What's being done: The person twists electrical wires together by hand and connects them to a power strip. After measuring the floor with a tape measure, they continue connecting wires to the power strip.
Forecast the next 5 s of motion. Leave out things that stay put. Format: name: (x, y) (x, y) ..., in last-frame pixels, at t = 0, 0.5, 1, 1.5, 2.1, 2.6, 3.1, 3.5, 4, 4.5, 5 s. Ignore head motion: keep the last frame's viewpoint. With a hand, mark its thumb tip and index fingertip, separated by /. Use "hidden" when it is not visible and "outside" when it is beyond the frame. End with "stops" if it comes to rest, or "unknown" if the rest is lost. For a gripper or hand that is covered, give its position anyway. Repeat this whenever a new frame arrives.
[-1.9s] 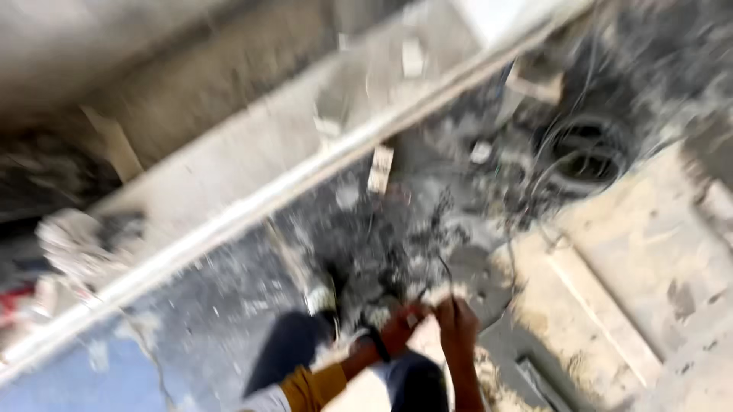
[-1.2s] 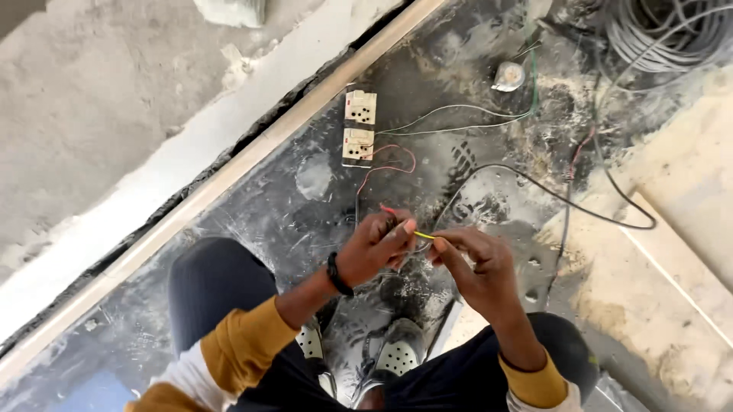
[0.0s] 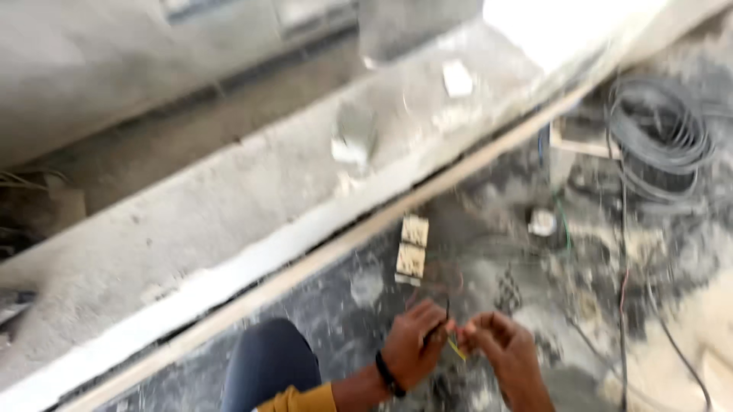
black power cable: (444, 318) (542, 324) (540, 327) (545, 333) (538, 330) (540, 330) (589, 342) (548, 308) (524, 297) (506, 299) (498, 297)
left hand: (449, 324)/(441, 326) (459, 349)/(444, 356) (462, 370)/(447, 370) (466, 371)/(447, 367) (445, 365)/(440, 364) (456, 372)/(455, 365) (471, 361)/(479, 370) (464, 362)/(477, 373) (472, 371)/(479, 396) (472, 379)/(477, 385) (465, 361)/(468, 364)
right hand: (475, 324)/(471, 324) (471, 330)/(471, 327) (479, 335)/(481, 337) (479, 338)/(478, 343) (470, 345)/(462, 341) (467, 349)/(467, 348) (486, 345)/(480, 344) (487, 351)/(477, 350) (488, 359)/(481, 356) (430, 260)/(438, 254) (441, 261)/(446, 264)

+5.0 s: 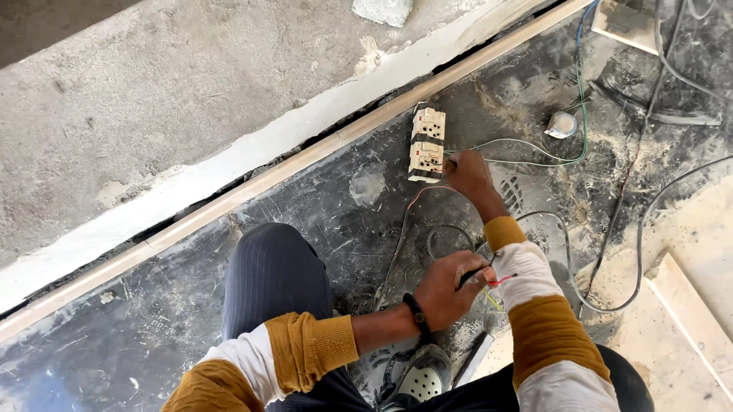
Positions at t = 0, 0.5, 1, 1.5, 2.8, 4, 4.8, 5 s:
black power cable: (543, 213) (554, 221) (572, 234) (583, 238) (594, 235) (604, 215) (588, 230) (591, 229)
thin red wire: (435, 188) (447, 187) (491, 235) (494, 266) (503, 268) (470, 212) (458, 201) (459, 198)
left hand: (491, 276)/(489, 277) (482, 263)/(480, 265) (467, 218)/(484, 220) (503, 265)/(507, 265) (494, 262)/(498, 258) (509, 270)/(514, 271) (495, 252)/(503, 243) (492, 255)/(502, 243)
right hand: (446, 163)/(450, 167) (473, 150)/(467, 151) (505, 258)/(497, 245) (496, 277)/(488, 264) (598, 247)/(584, 240) (528, 265)/(525, 258) (516, 255)/(507, 246) (513, 254)/(510, 243)

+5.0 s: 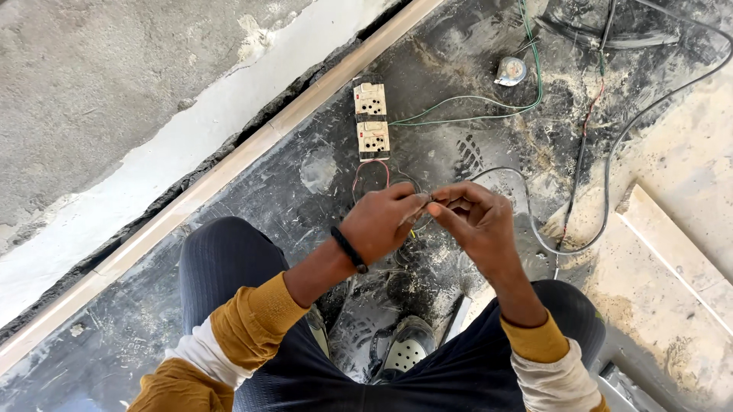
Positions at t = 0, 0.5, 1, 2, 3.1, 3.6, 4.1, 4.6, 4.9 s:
black power cable: (504, 168) (499, 164) (499, 158) (496, 147) (495, 151) (495, 152) (480, 147) (497, 143) (499, 144)
thin red wire: (380, 164) (390, 174) (387, 167) (394, 166) (387, 162) (381, 158) (387, 176) (398, 180) (399, 182)
left hand: (417, 214)/(424, 200) (411, 229)/(417, 231) (417, 231)/(422, 228) (423, 241)/(433, 232) (416, 233)/(431, 217) (420, 229)/(416, 218) (423, 232)/(439, 231) (412, 234)/(430, 253) (419, 238)/(433, 260)
right hand: (435, 209)/(433, 198) (464, 198)/(456, 195) (439, 220)/(433, 219) (449, 233)/(445, 224) (451, 220)/(451, 218) (443, 200)/(445, 202) (510, 167)/(511, 176) (438, 241)/(435, 225) (450, 244)/(440, 233)

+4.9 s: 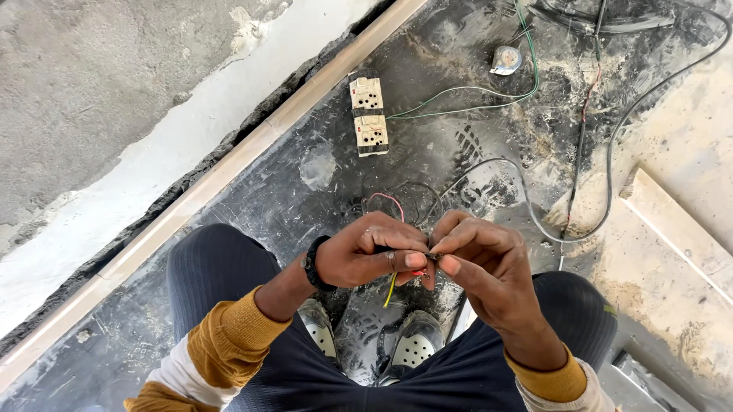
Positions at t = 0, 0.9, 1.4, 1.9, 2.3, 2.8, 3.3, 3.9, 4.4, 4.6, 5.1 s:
black power cable: (499, 159) (498, 160) (514, 167) (516, 178) (522, 188) (529, 188) (506, 159) (489, 128) (482, 124) (478, 123) (469, 128)
thin red wire: (394, 200) (391, 200) (391, 204) (386, 214) (402, 286) (407, 272) (392, 184) (397, 172) (392, 171) (390, 171) (389, 176)
left hand: (416, 261)/(431, 281) (414, 259)/(430, 283) (413, 272)/(424, 295) (431, 275)/(430, 298) (431, 256)/(426, 276) (427, 235)/(421, 259) (423, 256)/(432, 240) (434, 248)/(440, 226) (439, 252)/(441, 229) (438, 254)/(442, 234) (431, 268)/(435, 252)
right hand: (449, 265)/(439, 253) (441, 265)/(437, 256) (439, 272)/(437, 284) (449, 266)/(457, 267) (439, 241)/(465, 249) (440, 227)/(458, 230) (448, 238)/(444, 235) (457, 247)/(454, 237) (459, 245)/(453, 227) (466, 244)/(451, 231) (456, 269)/(453, 261)

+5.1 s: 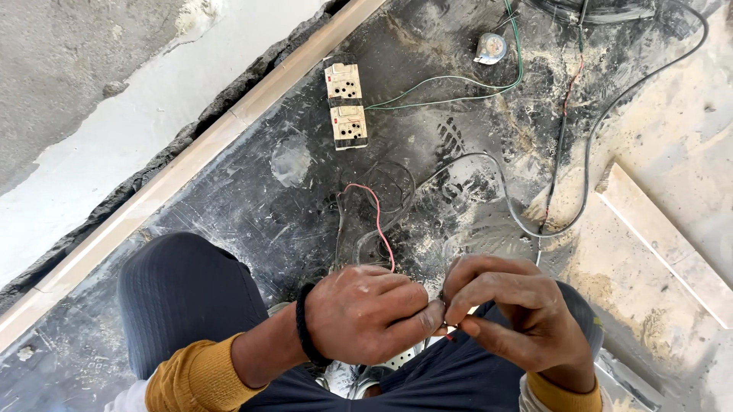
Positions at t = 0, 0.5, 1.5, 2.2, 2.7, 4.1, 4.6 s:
black power cable: (476, 153) (475, 142) (476, 145) (488, 145) (493, 146) (497, 159) (503, 162)
thin red wire: (378, 208) (380, 205) (375, 204) (379, 205) (381, 206) (361, 177) (358, 170)
left hand: (429, 325)/(435, 306) (429, 339)/(435, 320) (425, 317)/(434, 293) (439, 325)/(452, 295) (441, 325)/(452, 297) (429, 254)/(435, 237) (426, 229)/(429, 216)
right hand: (460, 328)/(457, 319) (474, 353)/(475, 337) (455, 319)/(464, 304) (462, 320)/(462, 313) (462, 326)/(467, 315) (450, 248)/(449, 234) (441, 223)/(443, 214)

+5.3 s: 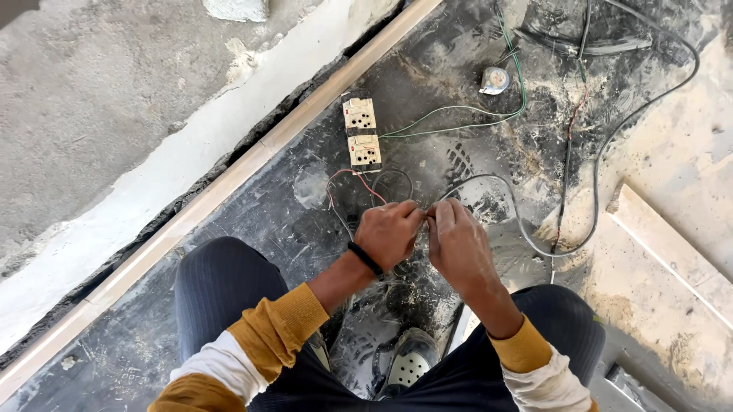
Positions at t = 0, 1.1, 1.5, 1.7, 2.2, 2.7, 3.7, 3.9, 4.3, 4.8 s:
black power cable: (488, 175) (496, 194) (496, 194) (491, 195) (490, 184) (501, 192) (512, 168) (504, 160) (494, 158) (488, 159)
thin red wire: (361, 179) (343, 184) (348, 184) (348, 185) (355, 176) (358, 186) (381, 182) (383, 182) (377, 176) (373, 171)
left hand: (413, 227)/(414, 222) (413, 222)/(406, 225) (414, 221)/(411, 223) (409, 229)/(406, 223) (400, 251)/(403, 239) (405, 245)/(404, 237) (423, 217)/(429, 211) (421, 215)/(430, 212) (421, 212)/(430, 207) (410, 205)/(422, 206)
right hand: (432, 220)/(435, 214) (423, 222)/(427, 214) (429, 225)/(428, 209) (423, 225)/(427, 217) (425, 239)/(427, 236) (420, 229)/(426, 224) (471, 205)/(481, 212) (508, 185)/(512, 169) (450, 225)/(449, 207) (438, 213)/(435, 206)

